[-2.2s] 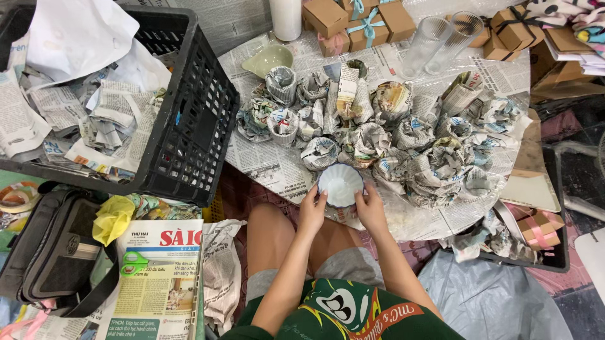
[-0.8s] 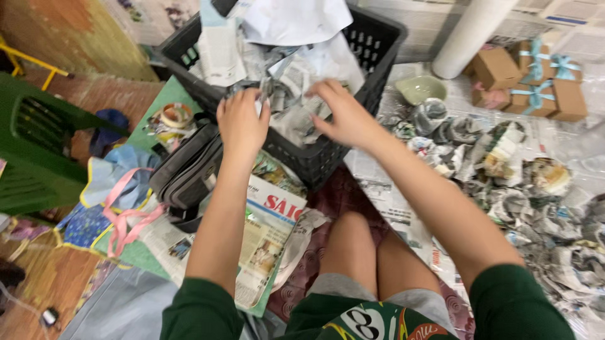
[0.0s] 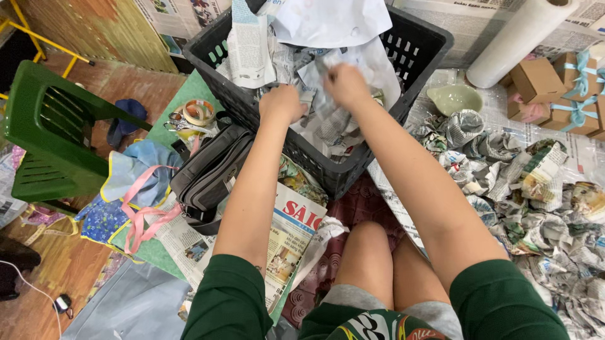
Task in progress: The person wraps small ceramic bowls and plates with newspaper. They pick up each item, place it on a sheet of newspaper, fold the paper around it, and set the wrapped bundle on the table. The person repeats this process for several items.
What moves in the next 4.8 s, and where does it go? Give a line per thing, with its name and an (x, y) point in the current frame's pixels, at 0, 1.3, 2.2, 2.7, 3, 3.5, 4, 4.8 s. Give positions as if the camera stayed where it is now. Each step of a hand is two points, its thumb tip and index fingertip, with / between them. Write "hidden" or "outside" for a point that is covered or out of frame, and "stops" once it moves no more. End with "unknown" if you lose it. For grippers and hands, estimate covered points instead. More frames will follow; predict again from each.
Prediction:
newspaper sheet with blue headline: (323, 106) (510, 244) (515, 245) (516, 271) (521, 264) (462, 222) (427, 234) (432, 236)
left hand: (306, 108)/(294, 101) (492, 265)/(501, 249) (456, 243)/(452, 234) (483, 267)/(482, 245) (454, 244)/(448, 236) (409, 225)/(409, 216) (386, 232)/(404, 225) (367, 229)/(387, 218)
right hand: (325, 82)/(327, 79) (513, 271)/(531, 283) (561, 289)/(555, 288) (564, 295)/(567, 292) (577, 305)/(584, 305) (503, 281)/(521, 272) (463, 272)/(465, 256) (478, 271)/(486, 257)

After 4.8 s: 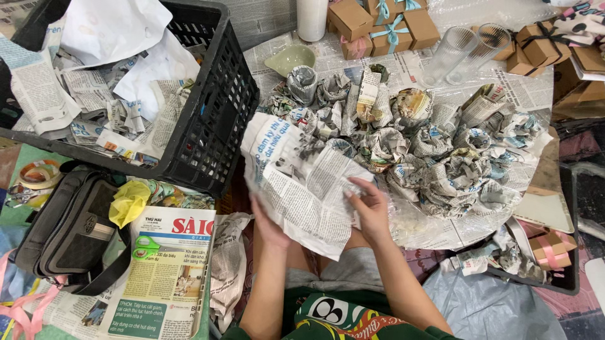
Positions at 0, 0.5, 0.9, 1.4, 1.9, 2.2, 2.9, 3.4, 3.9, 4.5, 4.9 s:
small blue-rimmed fluted ceramic bowl: (359, 188) (359, 188) (356, 191) (384, 191) (378, 181) (358, 188) (377, 204) (370, 198) (370, 200) (360, 198) (350, 201)
newspaper sheet with blue headline: (304, 184) (304, 182) (281, 183) (298, 183) (328, 179) (304, 179) (333, 195) (332, 198) (328, 197) (332, 196) (324, 203)
left hand: (251, 204)/(272, 186) (294, 196)/(290, 187) (275, 200)/(272, 194) (295, 202)/(283, 192) (330, 202)/(327, 186) (304, 199)/(319, 188) (322, 197)/(345, 186) (326, 192)/(343, 186) (340, 199)/(356, 193) (326, 190)/(342, 183) (308, 190)/(321, 182)
right hand: (347, 196)/(349, 181) (353, 200)/(352, 185) (371, 199)/(385, 195) (395, 207)/(391, 197) (380, 201)/(364, 186) (362, 203)/(352, 196) (390, 214)/(383, 202) (383, 207)/(388, 192) (386, 208)/(388, 194) (374, 205)/(379, 196) (366, 202)/(367, 196)

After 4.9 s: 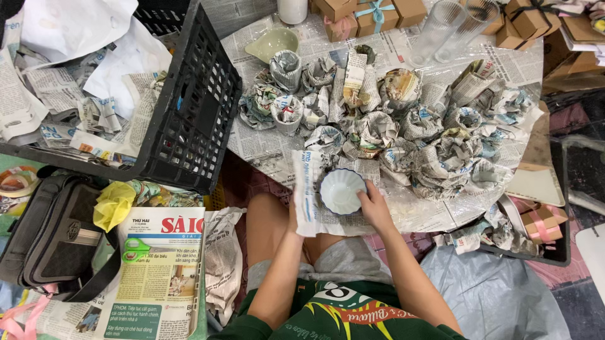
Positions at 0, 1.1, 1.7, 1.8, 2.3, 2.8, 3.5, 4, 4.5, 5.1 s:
small blue-rimmed fluted ceramic bowl: (342, 191) (352, 192) (354, 192) (356, 191) (352, 182) (350, 187) (342, 181) (346, 176) stops
newspaper sheet with blue headline: (317, 194) (350, 199) (365, 191) (366, 195) (362, 195) (348, 187) (325, 191) (334, 184) (331, 185) (341, 188)
left hand: (299, 182)/(313, 172) (341, 186)/(340, 169) (360, 202)/(353, 187) (361, 218)/(357, 198) (345, 204)/(355, 200) (339, 199)/(345, 187) (303, 183)/(308, 183) (351, 205)/(349, 189) (334, 207)/(335, 201) (340, 199)/(335, 185)
right hand: (359, 192)/(360, 185) (372, 212)/(383, 196) (381, 203)/(382, 194) (381, 203)/(381, 195) (388, 200)/(389, 194) (363, 200)/(361, 188) (350, 206)/(347, 199) (351, 206)/(351, 195) (349, 201)/(351, 195) (347, 211)/(347, 189)

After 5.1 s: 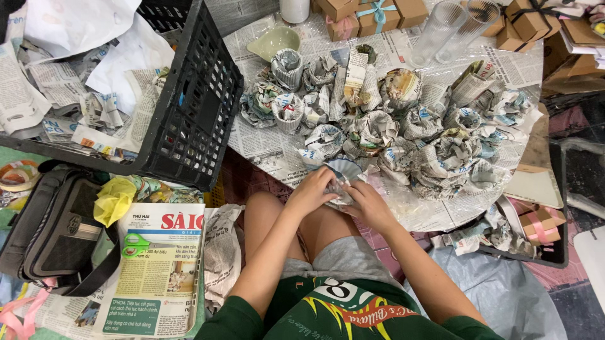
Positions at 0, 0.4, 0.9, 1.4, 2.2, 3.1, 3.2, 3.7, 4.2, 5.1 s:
newspaper sheet with blue headline: (338, 187) (324, 185) (323, 177) (326, 179) (341, 179) (343, 182) (344, 182) (342, 180) (343, 180) (335, 180)
left hand: (338, 198)/(332, 183) (322, 184)/(305, 175) (334, 207)/(333, 196) (335, 197)/(322, 176) (337, 192)/(334, 178) (336, 206)/(336, 199) (334, 209)/(335, 200) (337, 206)/(338, 198) (341, 207)/(339, 200) (343, 205)/(335, 179)
right hand: (345, 210)/(345, 187) (346, 210)/(343, 196) (344, 208)/(347, 188) (344, 202)/(342, 185) (345, 195)/(348, 181) (370, 177)/(376, 173) (368, 176)/(368, 176) (357, 187)/(354, 175) (355, 178)/(362, 167) (351, 185)/(355, 167)

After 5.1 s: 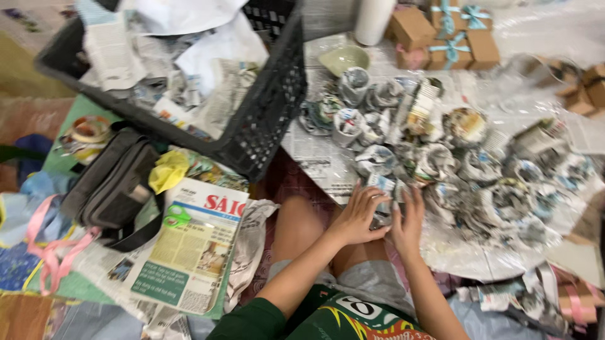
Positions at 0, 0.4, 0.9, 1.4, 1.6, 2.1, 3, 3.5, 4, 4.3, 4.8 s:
newspaper sheet with blue headline: (383, 198) (394, 193) stops
smaller torn newspaper piece: hidden hidden (189, 91) (248, 88) (326, 126) (379, 160) (392, 185) (391, 201) (378, 222) (382, 210) (378, 210)
left hand: (386, 225)/(385, 198) (204, 86)/(187, 74) (198, 87)/(179, 82) (225, 60)/(217, 57) (292, 104)/(286, 99) (328, 151)/(336, 148) (385, 196)/(388, 180) (380, 193)/(380, 181) (367, 181)/(364, 178) (375, 201)/(368, 183) (333, 191)/(334, 184)
right hand: (396, 208)/(403, 191) (399, 205)/(411, 189) (403, 191)/(416, 175) (360, 167)/(372, 143) (342, 156)/(350, 127) (419, 187)/(414, 189) (413, 212)/(424, 216) (415, 202)/(421, 198) (412, 206)/(411, 203) (414, 205)/(416, 201) (430, 209)/(428, 209)

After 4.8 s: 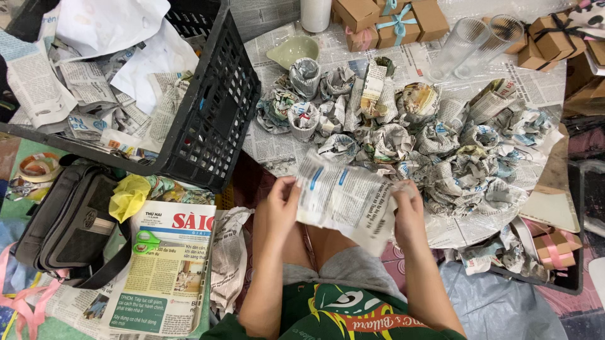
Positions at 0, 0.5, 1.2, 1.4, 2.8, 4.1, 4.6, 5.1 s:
smaller torn newspaper piece: (346, 200) (335, 214) (354, 196) (352, 200) (357, 193) (358, 185) (360, 195) (358, 188)
left hand: (300, 189)/(301, 182) (305, 201)/(295, 185) (333, 195)/(322, 179) (335, 198)/(325, 183) (343, 188)/(331, 165) (348, 178)/(327, 170) (350, 185)/(347, 168) (348, 179)/(346, 169)
right hand: (395, 191)/(393, 191) (379, 205)/(382, 198) (381, 193)/(382, 193) (377, 183)/(380, 183) (368, 200)/(376, 185) (376, 181)/(378, 172) (364, 187)/(368, 169) (366, 183)/(372, 163)

